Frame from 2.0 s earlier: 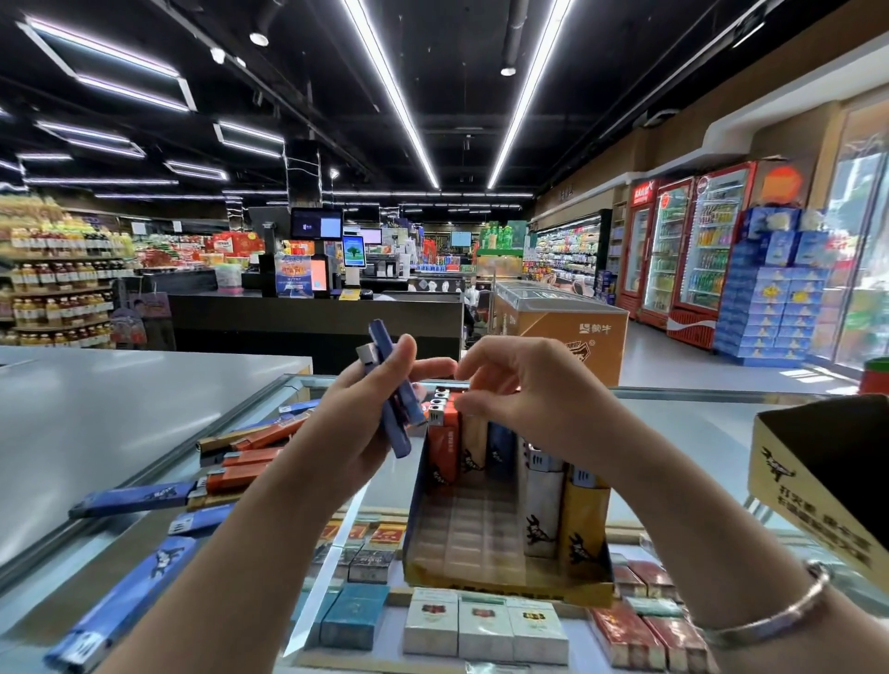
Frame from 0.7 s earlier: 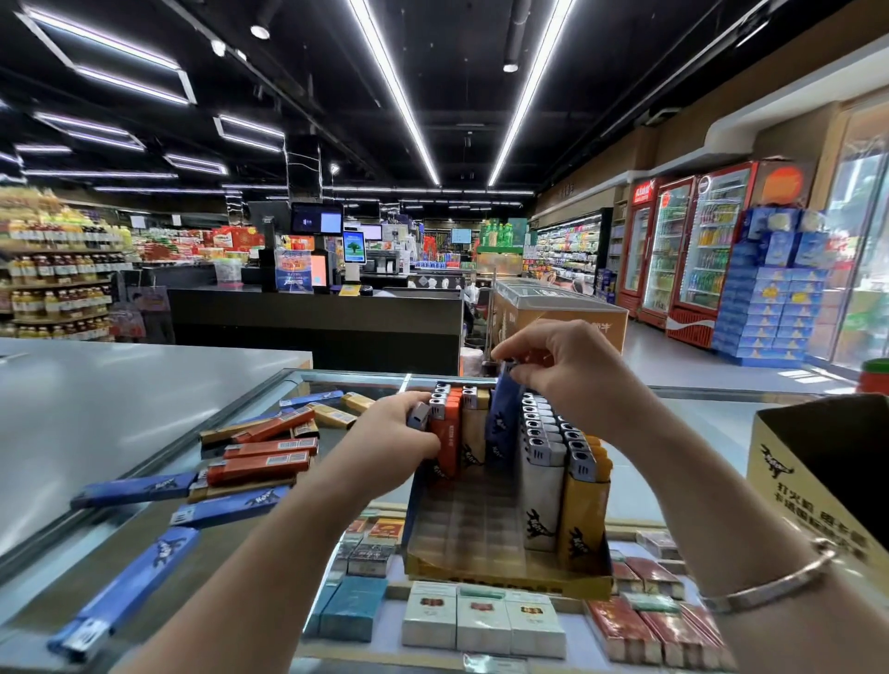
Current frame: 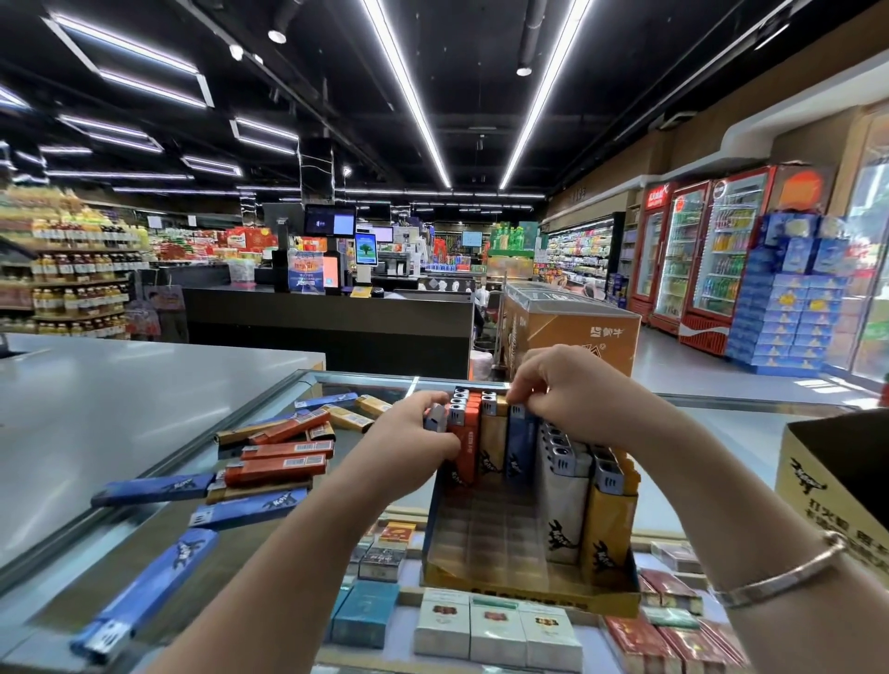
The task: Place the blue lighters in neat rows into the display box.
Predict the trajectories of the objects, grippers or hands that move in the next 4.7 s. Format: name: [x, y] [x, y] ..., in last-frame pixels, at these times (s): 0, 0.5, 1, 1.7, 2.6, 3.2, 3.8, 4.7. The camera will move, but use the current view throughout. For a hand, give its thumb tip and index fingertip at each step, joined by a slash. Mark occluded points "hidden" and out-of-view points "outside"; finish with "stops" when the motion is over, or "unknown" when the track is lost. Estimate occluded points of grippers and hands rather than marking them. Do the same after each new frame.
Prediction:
cardboard lighter display box: [528, 517] [531, 519] [531, 519] [526, 516] [517, 511] [475, 523] stops
blue lighter: [436, 417] [439, 378] [474, 393] [529, 443] [503, 451] stops
blue lighter: [149, 592] [149, 592] [149, 592] [149, 592] [149, 592] [149, 592] [267, 546] [292, 495]
blue lighter: [250, 507] [250, 507] [250, 507] [250, 507] [250, 507] [250, 507] [250, 507] [315, 523]
left hand: [465, 439]/[467, 397] [464, 379]/[460, 361] [496, 413]/[474, 325] [464, 452]/[467, 384] [450, 449]/[452, 384] [340, 479]/[351, 421] [274, 555]/[309, 473] [326, 518]/[330, 507]
right hand: [530, 395]/[502, 408] [494, 371]/[484, 369] [483, 385]/[480, 374] [511, 406]/[509, 396] [527, 396]/[519, 398] [509, 389]/[500, 398] [508, 388]/[496, 396] [504, 386]/[492, 392]

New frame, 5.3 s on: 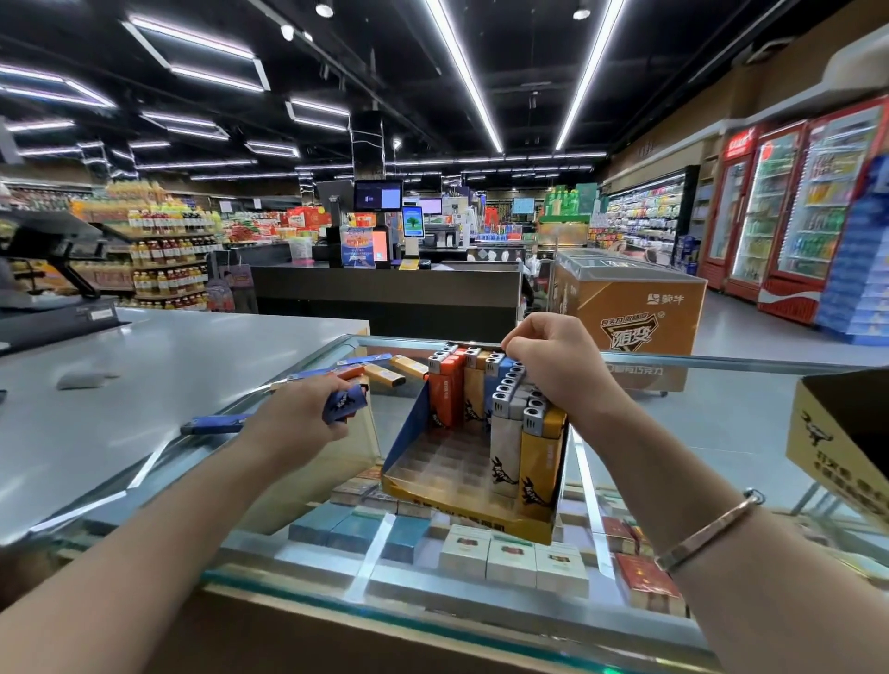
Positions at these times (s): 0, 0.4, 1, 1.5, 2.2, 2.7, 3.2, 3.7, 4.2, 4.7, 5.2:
blue lighter: [338, 409] [364, 372] [381, 309] [379, 329] [380, 408] [381, 407] [377, 407] [377, 341] [376, 325] [400, 320] [426, 347]
blue lighter: [349, 397] [375, 363] [407, 365] [385, 383] [398, 382] [401, 380] [399, 378] [394, 378] [431, 319] [486, 323] [493, 396]
red lighter: hidden hidden [453, 330] [470, 326] [439, 388] [434, 390] [431, 397] [428, 394] stops
left hand: [347, 424]/[356, 396] [381, 379]/[378, 365] [425, 298]/[431, 298] [429, 336]/[427, 322] [432, 406]/[437, 403] [429, 406]/[431, 400] [427, 406]/[431, 399] [409, 338]/[420, 337] [400, 296]/[413, 303] [426, 320]/[431, 328] [455, 348]/[452, 357]
right hand: [510, 341]/[499, 348] [510, 342]/[496, 349] [465, 364]/[457, 324] [509, 328]/[497, 314] [445, 357]/[431, 348] [437, 356]/[444, 357] [437, 364]/[433, 370] [448, 359]/[425, 360] [452, 335]/[445, 312] [501, 288]/[491, 277] [480, 360]/[473, 352]

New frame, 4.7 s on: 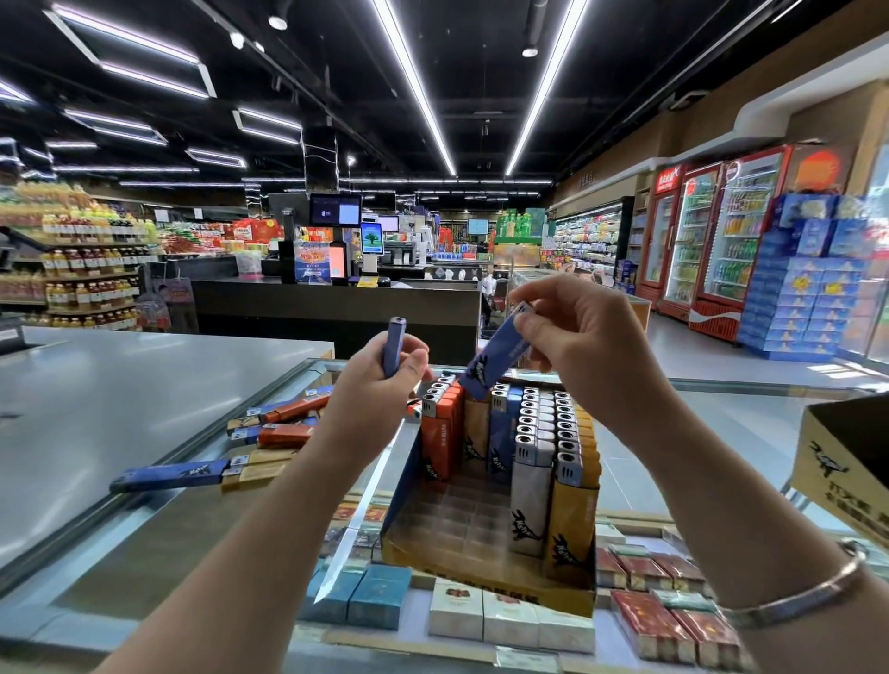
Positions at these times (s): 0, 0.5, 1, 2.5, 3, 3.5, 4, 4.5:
blue lighter: [394, 349] [422, 379] [415, 349] [494, 377] [495, 440] [498, 459] stops
blue lighter: [497, 353] [499, 433] [497, 447] [496, 452] hidden hidden hidden hidden
red lighter: [285, 435] [285, 435] [285, 435] [285, 435] [285, 435] [285, 435] [285, 435] [308, 440]
left hand: [423, 348]/[429, 357] [454, 380]/[452, 390] [425, 351]/[428, 377] [463, 449]/[459, 360] [462, 445]/[461, 370] [463, 447]/[462, 372] [437, 389]/[431, 332] [272, 451]/[288, 421]
right hand: [513, 314]/[504, 302] [485, 393]/[478, 384] [497, 401]/[480, 411] [492, 335]/[491, 316] [472, 397]/[460, 385] [465, 404]/[470, 413] [504, 385]/[498, 387] [509, 384]/[501, 390]

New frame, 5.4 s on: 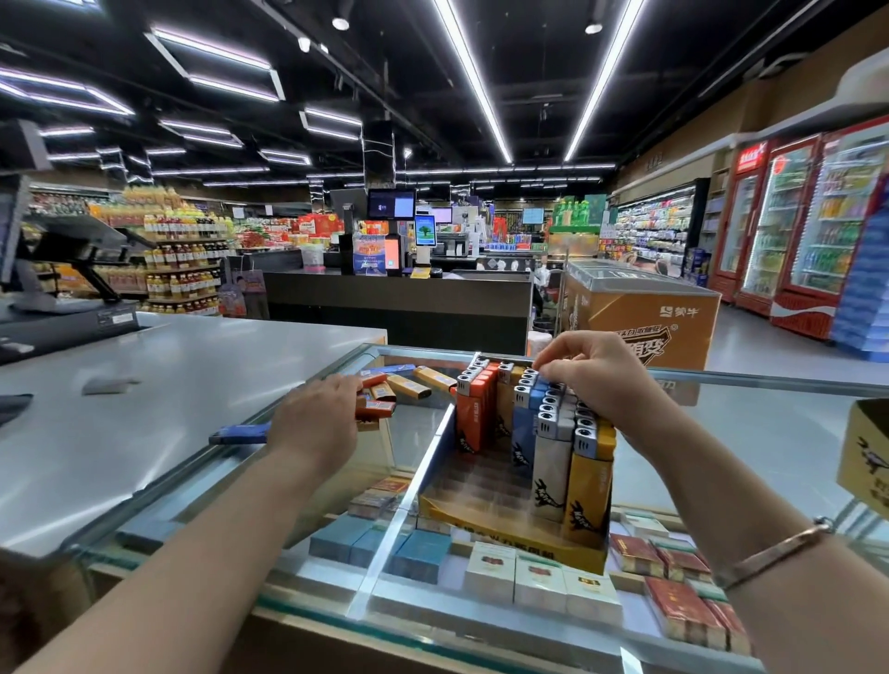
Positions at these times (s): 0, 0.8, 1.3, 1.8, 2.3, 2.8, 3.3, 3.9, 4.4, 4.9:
red lighter: [372, 409] [369, 420] [376, 403] [423, 316] [420, 326] [427, 347] [439, 359] [440, 360] [444, 342] [479, 386]
gold lighter: hidden hidden hidden [434, 369] [427, 390] [422, 407] [417, 423] [418, 422] [423, 352] [424, 364]
gold lighter: hidden hidden [381, 391] [461, 339] [467, 341] [525, 338] [503, 368] [497, 409] stops
left hand: [367, 402]/[360, 377] [362, 412]/[357, 393] [395, 432]/[382, 396] [454, 312]/[451, 292] [469, 326]/[454, 324] [462, 350]/[450, 362] [477, 363]/[472, 371] [477, 356]/[474, 368] [489, 361]/[477, 360] [480, 351]/[488, 355]
right hand: [540, 367]/[529, 372] [543, 368]/[532, 373] [541, 368]/[531, 373] [538, 364]/[528, 373] [479, 380]/[483, 353] [551, 317]/[543, 286] [509, 342]/[502, 334] [499, 375]/[495, 387] [484, 353]/[474, 328] [496, 338]/[491, 327]

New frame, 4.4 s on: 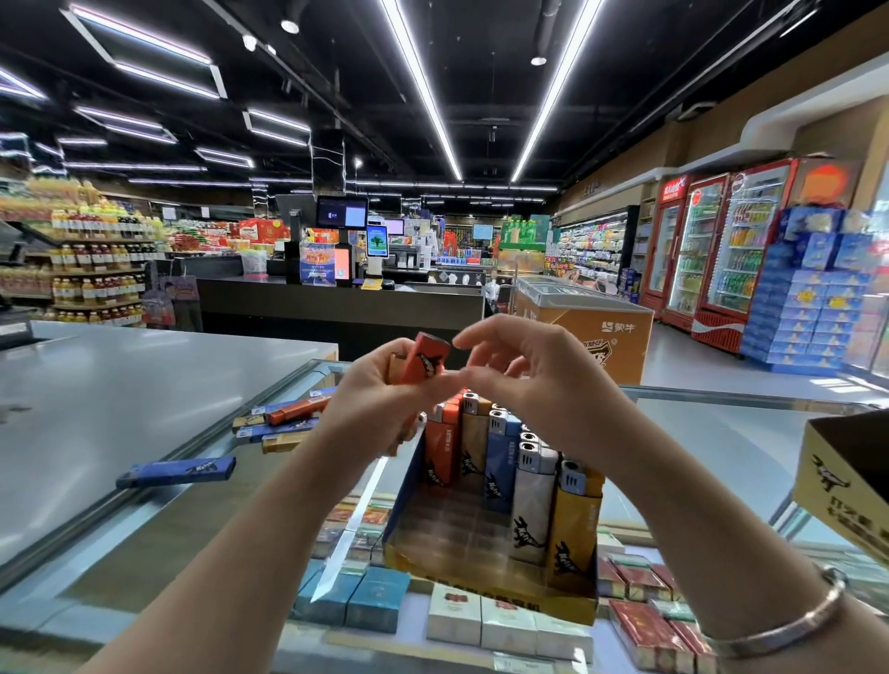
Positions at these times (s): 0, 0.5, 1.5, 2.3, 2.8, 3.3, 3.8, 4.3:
red lighter: [421, 368] [460, 421] [481, 373] [437, 446] stops
gold lighter: [397, 382] [397, 396] [377, 422] [378, 453] [376, 453] [385, 387] [429, 376] [491, 355]
left hand: [463, 386]/[448, 384] [453, 374]/[461, 378] [435, 429]/[438, 383] [421, 465]/[442, 426] [422, 451]/[438, 427] [386, 339]/[407, 360] [422, 356]/[431, 376] [470, 483]/[463, 371]
right hand: [457, 376]/[445, 348] [470, 360]/[465, 347] [473, 353]/[461, 319] [430, 422]/[436, 406] [443, 414]/[399, 409] [447, 402]/[424, 375] [448, 377]/[438, 364] [497, 338]/[495, 309]

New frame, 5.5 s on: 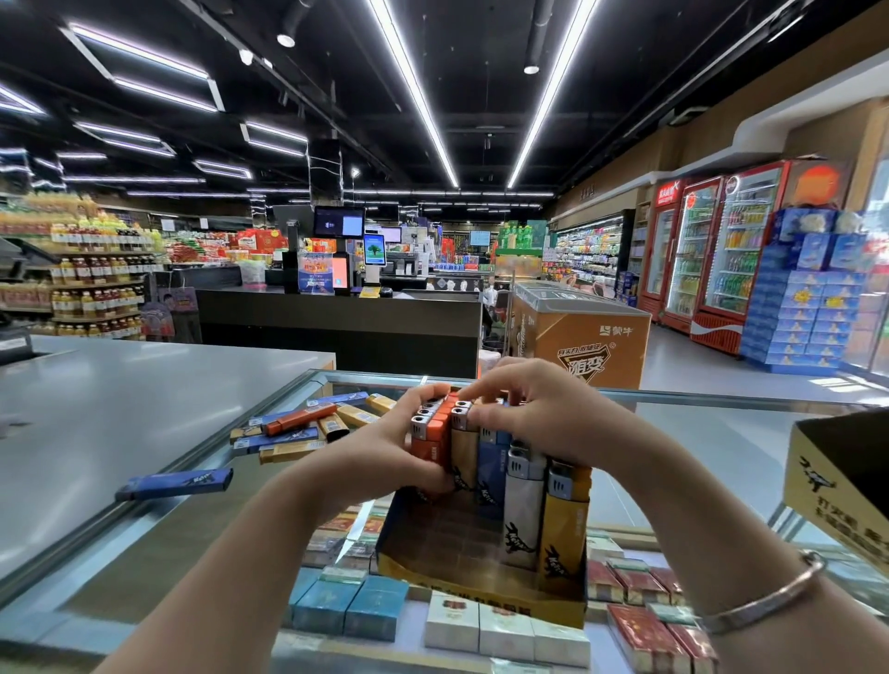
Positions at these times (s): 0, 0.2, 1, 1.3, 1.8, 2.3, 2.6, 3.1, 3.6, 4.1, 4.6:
blue lighter: [175, 484] [175, 484] [261, 477] [289, 474] [302, 459] [314, 444] [320, 437] [314, 396] [330, 394] [397, 335] [389, 376]
gold lighter: [292, 450] [292, 450] [292, 450] [292, 450] [318, 454] [342, 457] [349, 445] [368, 422] [392, 393] [424, 356] [408, 378]
red lighter: [300, 418] [300, 418] [300, 418] [300, 418] [300, 418] [300, 418] [313, 415] [331, 411] [349, 384] [450, 332] [444, 371]
left hand: [460, 483]/[463, 387] [453, 405]/[442, 355] [224, 479]/[230, 456] [261, 460]/[293, 447] [317, 446]/[320, 424] [336, 463]/[320, 440] [327, 458]/[328, 445] [304, 411]/[289, 391] [331, 399]/[317, 383] [437, 328]/[413, 298] [436, 333]/[433, 328]
right hand: [460, 408]/[446, 405] [499, 368]/[495, 381] [502, 378]/[495, 392] [501, 379]/[493, 391] [500, 380]/[493, 391] [501, 379]/[494, 392] [502, 380]/[493, 392] [501, 381]/[492, 391] [501, 381]/[492, 392] [501, 370]/[492, 368] [445, 392]/[427, 362]

